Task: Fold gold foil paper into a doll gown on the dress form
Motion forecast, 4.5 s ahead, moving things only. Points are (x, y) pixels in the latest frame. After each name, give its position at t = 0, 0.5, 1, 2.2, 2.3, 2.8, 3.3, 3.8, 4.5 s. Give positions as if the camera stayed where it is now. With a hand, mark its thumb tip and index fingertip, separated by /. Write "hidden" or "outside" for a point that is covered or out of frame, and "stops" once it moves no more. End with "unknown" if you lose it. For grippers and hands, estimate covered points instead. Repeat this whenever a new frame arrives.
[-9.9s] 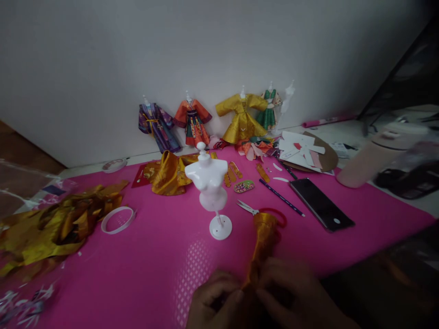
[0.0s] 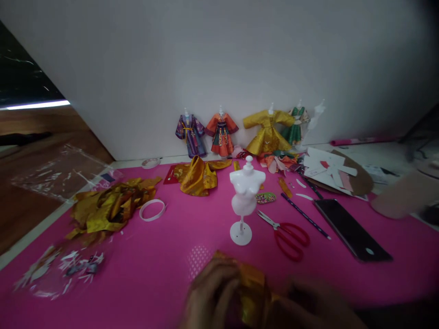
gold foil doll top with sleeves: (251, 292) (256, 297) (256, 290) (257, 149) (256, 152) (242, 170) (242, 183) (247, 190) (253, 193)
left hand: (236, 276)/(245, 278) (240, 276)/(243, 270) (232, 268)/(232, 278) (225, 117)/(229, 128) (222, 124)/(226, 134) (212, 153)/(211, 161) (214, 175)/(214, 180) (233, 191)/(233, 169) (236, 181)/(237, 178)
right hand: (277, 300)/(285, 315) (282, 289)/(282, 306) (289, 277)/(283, 283) (295, 132)/(287, 148) (291, 136)/(284, 153) (274, 153)/(270, 165) (267, 164)/(274, 179) (269, 171)/(268, 184) (265, 172)/(262, 178)

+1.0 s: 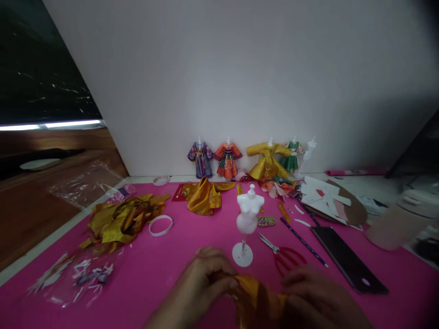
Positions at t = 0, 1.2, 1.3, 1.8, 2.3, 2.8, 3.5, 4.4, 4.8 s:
gold foil doll top with sleeves: (258, 301) (260, 179) (259, 181) (249, 193) (248, 203) (252, 209) (257, 211) stops
left hand: (238, 278)/(238, 288) (239, 157)/(241, 163) (236, 161)/(238, 167) (227, 179)/(225, 185) (227, 196)/(226, 200) (241, 209)/(241, 192) (244, 201)/(245, 199) (252, 210)/(255, 216) (249, 211)/(252, 217)
right hand: (287, 291)/(282, 297) (286, 169)/(281, 179) (283, 172)/(279, 182) (272, 182)/(269, 190) (267, 190)/(273, 202) (269, 195)/(268, 205) (266, 196)/(264, 201) (266, 194)/(269, 204) (259, 199)/(254, 197)

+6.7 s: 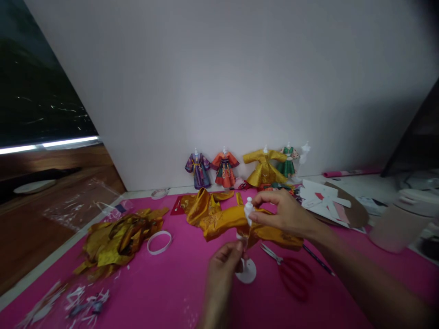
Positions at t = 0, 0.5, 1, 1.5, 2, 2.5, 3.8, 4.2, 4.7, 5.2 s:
gold foil doll top with sleeves: (248, 228) (249, 229) (250, 230) (256, 231) (257, 229) (251, 229) (251, 228) (252, 217) (260, 217) (258, 217)
left hand: (243, 242)/(245, 251) (242, 236)/(243, 245) (239, 235)/(239, 244) (242, 224)/(244, 233) (250, 231)/(249, 239) (246, 219)/(245, 207) (249, 221)/(249, 217) (247, 212)/(239, 213) (259, 216)/(251, 211) (250, 216)/(245, 212)
right hand: (250, 215)/(248, 211) (250, 215)/(249, 213) (250, 215)/(250, 213) (251, 215)/(252, 215) (250, 215)/(248, 213) (249, 217)/(247, 213) (247, 212)/(251, 208) (266, 237)/(269, 241) (258, 241)/(254, 253) (262, 239)/(259, 248)

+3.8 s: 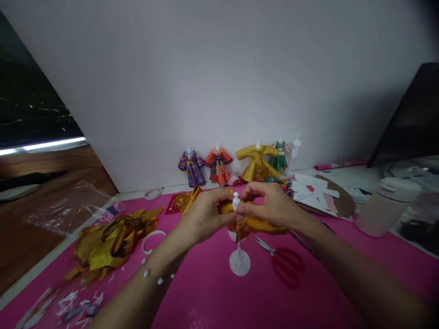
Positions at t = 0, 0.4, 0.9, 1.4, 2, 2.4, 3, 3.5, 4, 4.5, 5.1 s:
gold foil doll top with sleeves: (241, 222) (243, 212) (251, 211) (249, 211) (252, 211) (250, 214) (245, 218) (243, 215) (245, 217) stops
left hand: (239, 216)/(240, 212) (238, 207)/(230, 208) (249, 210)/(242, 206) (241, 211)/(236, 207) (251, 211)/(242, 209) unknown
right hand: (237, 207)/(242, 204) (255, 230)/(258, 234) (249, 235)/(246, 247) (253, 233)/(251, 241) (254, 247)/(249, 242) (277, 225)/(274, 222) (249, 205)/(241, 199) (246, 205)/(239, 198) (249, 206)/(240, 200) (248, 208)/(239, 201) (247, 210)/(242, 199)

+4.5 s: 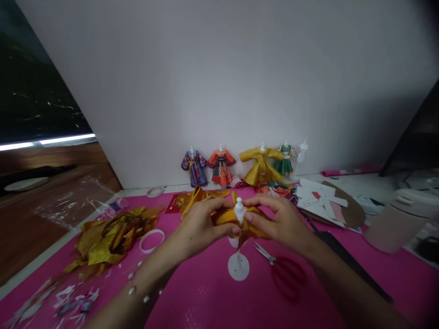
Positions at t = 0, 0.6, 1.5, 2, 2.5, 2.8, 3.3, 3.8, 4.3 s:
gold foil doll top with sleeves: (242, 224) (244, 224) (244, 217) (249, 218) stops
left hand: (240, 227)/(236, 213) (239, 208)/(239, 213) (238, 207)/(236, 212) (241, 208)/(238, 211) (241, 210)/(238, 213) (242, 212)/(238, 214) (240, 212)/(237, 212) (243, 212)/(240, 212) (241, 216)/(238, 211)
right hand: (247, 213)/(239, 206) (246, 216)/(242, 204) (238, 222)/(240, 228) (238, 221)/(244, 232) (242, 224)/(248, 236) (242, 224)/(247, 235) (242, 229)/(246, 240) stops

